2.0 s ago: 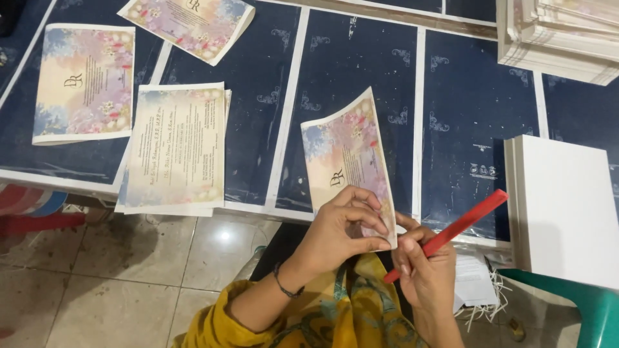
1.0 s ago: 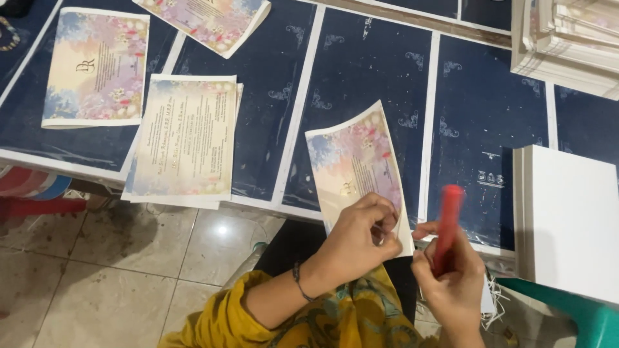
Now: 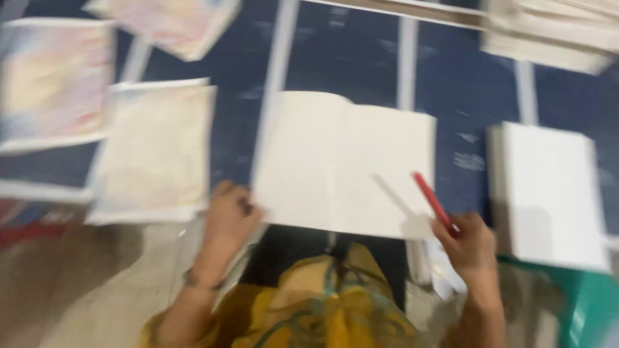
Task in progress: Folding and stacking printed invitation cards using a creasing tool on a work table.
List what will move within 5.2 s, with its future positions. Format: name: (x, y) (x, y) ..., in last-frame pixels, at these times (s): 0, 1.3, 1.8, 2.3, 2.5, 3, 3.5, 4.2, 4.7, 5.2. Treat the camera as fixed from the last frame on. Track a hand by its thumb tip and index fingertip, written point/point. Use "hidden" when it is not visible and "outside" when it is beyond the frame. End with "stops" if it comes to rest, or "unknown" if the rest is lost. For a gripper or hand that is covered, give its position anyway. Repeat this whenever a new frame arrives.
red creasing stick: (437, 209) outside (569, 206) (508, 208) (486, 172) (455, 166) (425, 168) (410, 164) (400, 199) (404, 182)
floral invitation card: (340, 166) (342, 167) (346, 164) (329, 155) (323, 155) (320, 154) (328, 162) (335, 156) (365, 163) (367, 161)
white cardboard insert: (553, 195) (551, 193) (499, 179) (428, 160) (402, 158) (388, 160) (395, 164) (393, 160) hidden hidden
left hand: (256, 208)/(247, 209) (272, 194)/(267, 189) (291, 199)/(286, 193) (363, 213)/(362, 190) (350, 210)/(347, 192) (344, 212)/(342, 191) (337, 215)/(346, 195) (331, 191)/(338, 185) (390, 215)/(383, 183) (391, 217)/(388, 180)
right hand: (434, 225)/(444, 228) (558, 206)/(601, 227) unknown

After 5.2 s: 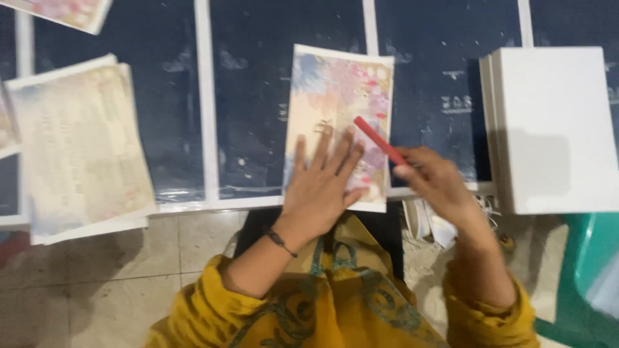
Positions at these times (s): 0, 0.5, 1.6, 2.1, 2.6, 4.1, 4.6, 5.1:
red creasing stick: (384, 145) (298, 110) (424, 97) (431, 95) (426, 95) (497, 26) outside (557, 225)
floral invitation card: (340, 126) (343, 132) (105, 136) (96, 146) stops
floral invitation card: outside outside outside outside outside (323, 153) (315, 156) (312, 152)
left hand: (370, 190)/(363, 147) (364, 262)/(389, 207) (22, 195)/(9, 183) (32, 135)/(24, 135) outside (196, 77)/(190, 49) (278, 91)/(268, 73) (344, 244)/(356, 206)
right hand: (396, 176)/(398, 156) (313, 94)/(311, 124) (424, 115)/(425, 136) (421, 118)/(425, 108) (417, 118)/(418, 114) (469, 72)/(479, 45) (592, 141)/(596, 130) (562, 206)/(535, 215)

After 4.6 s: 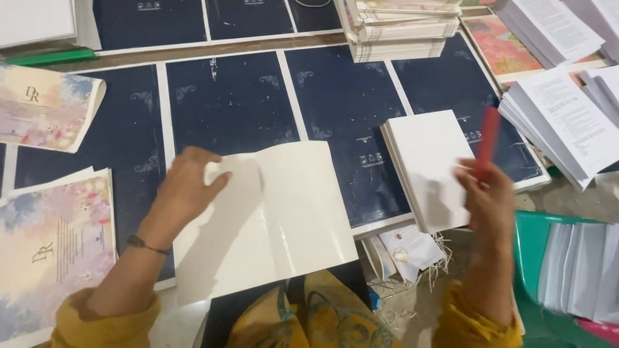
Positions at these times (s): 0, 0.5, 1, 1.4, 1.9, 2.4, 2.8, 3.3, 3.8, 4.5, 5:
red creasing stick: (486, 155) (472, 236) (536, 174) (481, 136) (492, 157) (455, 190) (487, 151) (493, 149) (423, 193) (357, 173) (337, 178)
floral invitation card: (266, 217) (263, 215) (255, 216) (254, 212) (251, 214) (255, 213) (255, 211) (262, 207) (244, 203) (242, 204) (247, 211)
white cardboard insert: (433, 166) (433, 166) (433, 166) (433, 166) (433, 166) (433, 166) (434, 164) (441, 158) (353, 163) (306, 185) (300, 195)
left hand: (228, 174)/(220, 162) (307, 290)/(309, 254) (310, 272)/(302, 259) (252, 268)/(246, 253) (243, 263)/(242, 251) (294, 254)/(294, 241) (273, 254)/(271, 242) (252, 255)/(249, 241) (286, 245)/(278, 221) (280, 249)/(266, 236) (273, 257)/(273, 241)
right hand: (456, 169)/(458, 161) (470, 220)/(455, 231) (486, 187)/(508, 185) (450, 163)/(481, 162) (491, 155)/(465, 164) (438, 199)/(437, 186) (469, 166)/(486, 171) (478, 156)/(500, 166) (391, 187)/(400, 176) (339, 193)/(346, 189) (336, 201)/(346, 194)

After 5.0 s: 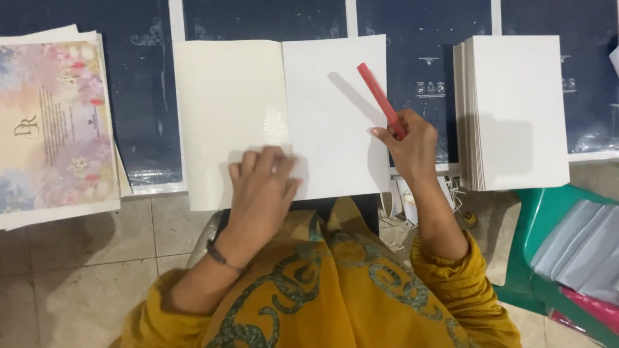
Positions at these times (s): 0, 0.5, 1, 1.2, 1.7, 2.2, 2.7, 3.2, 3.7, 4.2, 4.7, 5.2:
red creasing stick: (384, 104) (372, 94) (360, 146) (362, 136) (281, 71) (374, 72) (417, 75) (421, 85) (420, 87) (430, 84) (426, 90) (497, 4)
floral invitation card: (271, 123) (268, 110) (315, 105) (315, 106) (313, 107) (322, 110) (34, 122) (31, 132) stops
floral invitation card: outside outside outside outside outside outside outside outside outside outside (328, 48) (318, 115)
left hand: (296, 183)/(298, 166) (260, 189)/(259, 158) (339, 165)/(334, 128) (345, 178)/(339, 135) (340, 225)/(358, 189) (301, 149)/(270, 119) (14, 155)/outside (59, 1)/(61, 1) outside outside (371, 104)/(369, 102) outside
right hand: (375, 133)/(390, 127) (364, 128)/(379, 123) (356, 176)/(357, 140) (364, 166)/(368, 136) (290, 80)/(295, 84) (387, 92)/(380, 74) (410, 98)/(413, 108) (407, 105)/(414, 99) (407, 108)/(413, 102) (396, 114)/(397, 99) (379, 109)/(398, 92) (465, 56)/(472, 41)

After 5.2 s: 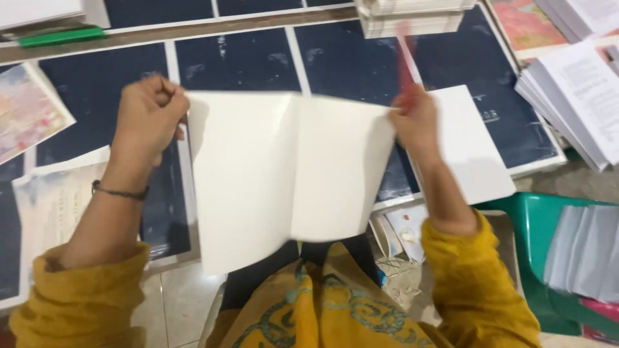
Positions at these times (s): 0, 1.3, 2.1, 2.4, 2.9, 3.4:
red creasing stick: (405, 77) (502, 121) (387, 160) (381, 162) (378, 163) (366, 158)
floral invitation card: (292, 174) (281, 184) (262, 181) stops
white cardboard insert: (469, 145) (453, 146) (335, 166) (333, 169) (330, 171) (325, 174)
left hand: (183, 99)/(186, 97) (221, 187)/(224, 177) (291, 226)/(284, 205) (290, 226)/(285, 201) (289, 226)/(285, 203) (284, 229)/(284, 205)
right hand: (396, 113)/(398, 103) (468, 144)/(506, 143) (355, 180)/(369, 171) (354, 181)/(366, 171) (355, 183)/(366, 174) (355, 186)/(370, 181)

